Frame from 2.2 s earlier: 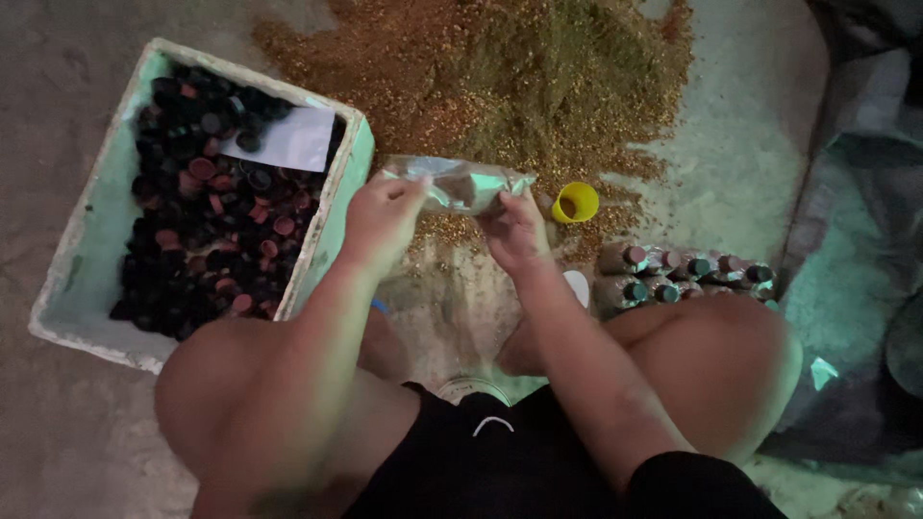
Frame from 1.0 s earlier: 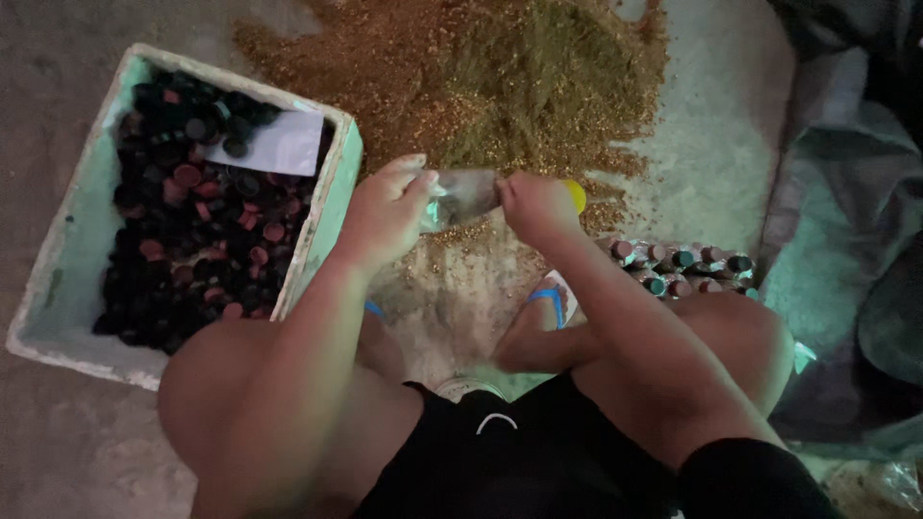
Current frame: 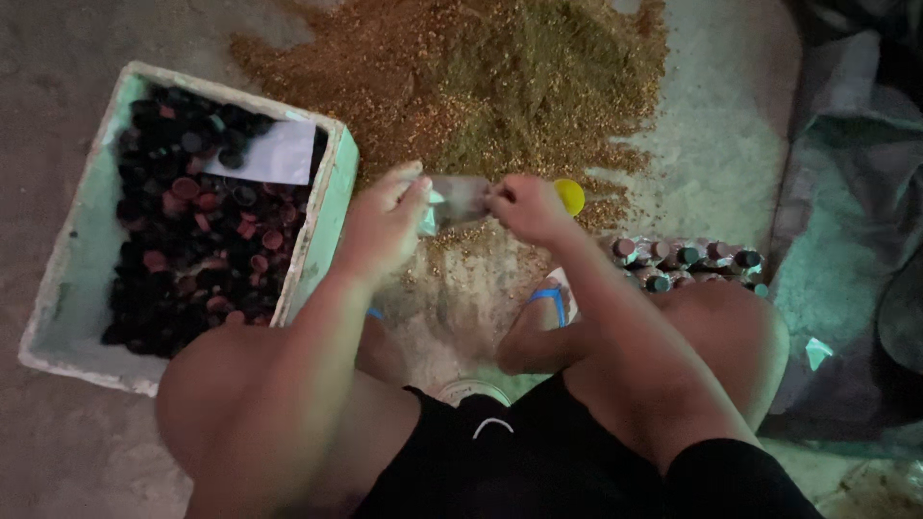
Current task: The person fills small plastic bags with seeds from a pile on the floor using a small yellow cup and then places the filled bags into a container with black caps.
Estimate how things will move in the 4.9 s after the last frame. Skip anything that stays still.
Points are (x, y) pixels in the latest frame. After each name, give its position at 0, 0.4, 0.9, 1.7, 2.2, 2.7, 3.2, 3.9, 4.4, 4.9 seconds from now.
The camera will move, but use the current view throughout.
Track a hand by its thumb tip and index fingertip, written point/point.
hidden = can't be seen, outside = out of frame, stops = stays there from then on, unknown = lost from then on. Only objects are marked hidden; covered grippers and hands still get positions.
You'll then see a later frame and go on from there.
small clear plastic bag: (456, 200) (450, 208) (449, 207) (455, 221) stops
left hand: (425, 187)/(425, 180) (413, 183)/(421, 187) (429, 192)/(440, 209) (443, 207)/(449, 213) (447, 206)/(448, 207) (449, 201)/(457, 205) (440, 193)/(442, 202) (441, 202)/(427, 205) (418, 193)/(415, 213) (434, 202)/(432, 175)
right hand: (493, 202)/(498, 212) (488, 204)/(481, 196) (476, 210)/(482, 209) (476, 221)/(472, 226) (470, 226)/(469, 233) (471, 235)/(476, 240) (450, 233)/(450, 206) (428, 240)/(442, 197) (428, 238)/(432, 188) (429, 239)/(435, 182)

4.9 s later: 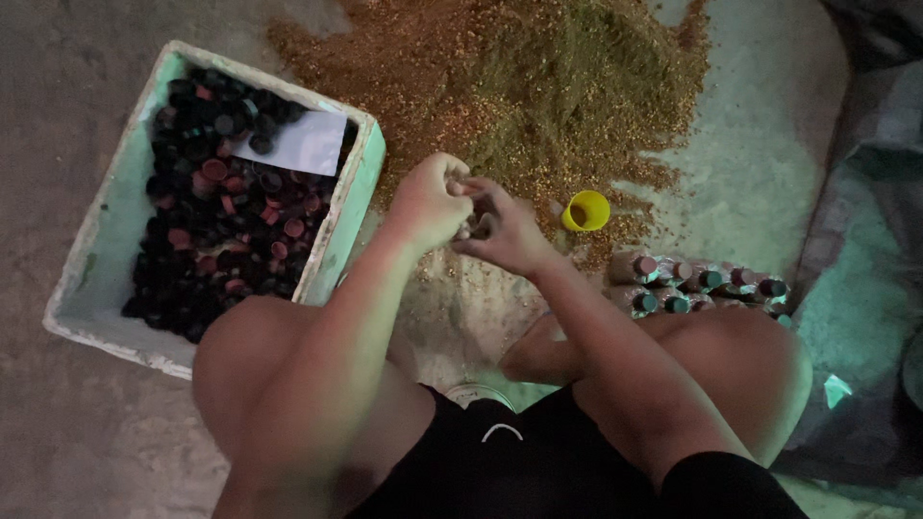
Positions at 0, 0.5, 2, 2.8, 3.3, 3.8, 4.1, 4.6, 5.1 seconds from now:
small clear plastic bag: (476, 219) (486, 212) (486, 214) (520, 213) (514, 206) (522, 206) (523, 208) (520, 205) (538, 196)
small yellow cup: (586, 212) (586, 212) (586, 212) (586, 212) (586, 212) (555, 183) (641, 217) (574, 197) (617, 231)
left hand: (463, 204)/(462, 175) (469, 234)/(451, 170) (417, 161)/(399, 158) (519, 212)/(507, 193) (501, 204)/(499, 197) (510, 208)/(518, 210) (519, 214)/(520, 207) (508, 209)/(511, 191) (527, 199)/(529, 180)
right hand: (452, 239)/(463, 182) (482, 186)/(491, 190) (486, 219)/(490, 204) (530, 218)/(542, 209) (572, 229)/(611, 235) (559, 208)/(575, 169) (654, 230)/(649, 199) (574, 216)/(585, 194) (626, 234)/(621, 219)

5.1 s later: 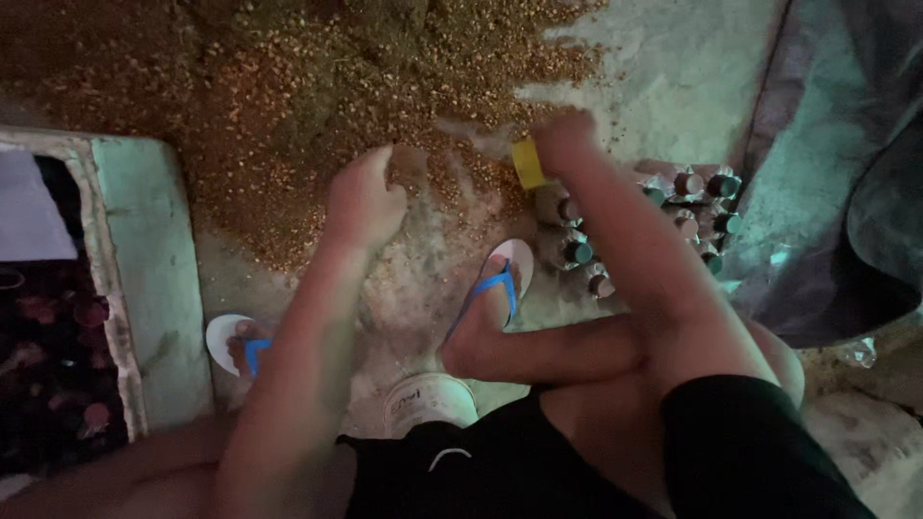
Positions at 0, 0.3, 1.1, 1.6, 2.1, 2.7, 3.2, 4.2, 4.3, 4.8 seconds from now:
small clear plastic bag: (408, 172) (398, 178) (406, 170) (440, 210) (419, 192) (389, 192) (415, 187) (428, 188) (430, 187) (415, 190)
small yellow cup: (534, 161) (450, 136) (468, 245) (509, 239) (486, 217) (445, 152) (469, 170) (548, 180) (489, 174) (482, 184)
left hand: (393, 186)/(391, 148) (391, 194)/(384, 164) (390, 181)/(386, 153) (427, 219)/(425, 190) (404, 194)/(405, 167) (366, 196)/(379, 154) (391, 193)/(405, 160) (411, 197)/(420, 173) (415, 198)/(424, 174) (407, 203)/(413, 175)
right hand: (545, 163)/(537, 139) (453, 164)/(461, 123) (446, 277)/(487, 246) (500, 248)/(528, 246) (500, 224)/(510, 200) (443, 188)/(468, 148) (452, 191)/(492, 159) (504, 187)/(514, 189) (496, 186)/(511, 179) (484, 210)/(506, 185)

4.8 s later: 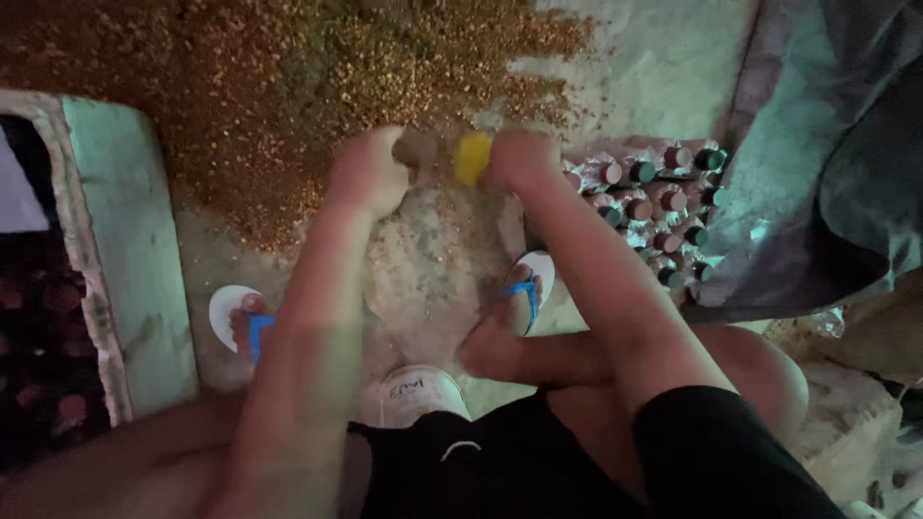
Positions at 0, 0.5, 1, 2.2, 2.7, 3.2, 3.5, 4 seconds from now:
small clear plastic bag: (415, 154) (381, 153) (403, 149) (411, 136) (373, 168) (355, 197) (337, 186) (343, 191)
small yellow cup: (476, 159) (463, 119) (503, 101) (476, 150) (455, 237) (362, 82) (370, 76) (389, 226)
left hand: (408, 166)/(412, 140) (367, 164)/(384, 138) (391, 160)/(390, 134) (396, 146)/(394, 117) (363, 176)/(363, 141) (350, 202)/(351, 192) (327, 187)/(318, 169) (332, 205)/(313, 173)
right hand: (481, 181)/(503, 157) (467, 145)/(488, 109) (508, 110)/(523, 90) (485, 158)/(495, 143) (439, 253)/(482, 198) (379, 106)/(383, 35) (401, 120)/(367, 25) (382, 236)/(393, 217)

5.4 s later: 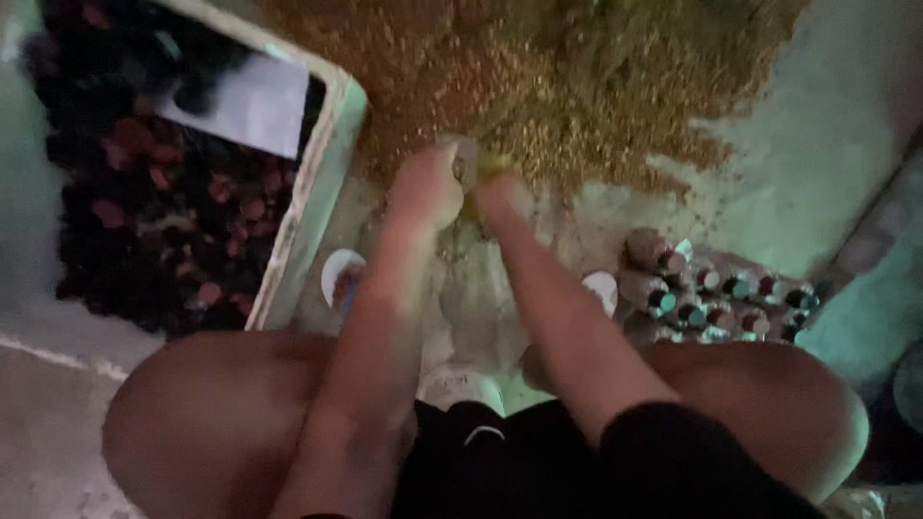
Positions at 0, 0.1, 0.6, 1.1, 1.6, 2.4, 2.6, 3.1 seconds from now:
small clear plastic bag: (463, 163) (464, 189) (457, 223) (465, 226) (452, 227) (447, 226) (448, 231) (460, 244)
small yellow cup: (492, 172) (495, 160) (506, 189) (472, 215) (459, 214) (540, 242) stops
left hand: (452, 184)/(456, 168) (448, 186)/(452, 158) (448, 228)/(441, 194) (466, 226)/(469, 202) (454, 218)/(457, 202) (424, 216)/(422, 220) (421, 223)/(416, 218) (453, 237)/(437, 235)
right hand: (468, 180)/(497, 186) (468, 165)/(501, 166) (481, 211)/(516, 181) (489, 225)/(479, 205) (476, 226)/(461, 195) (457, 216)/(478, 238) (472, 217)/(490, 235) (475, 232)/(491, 241)

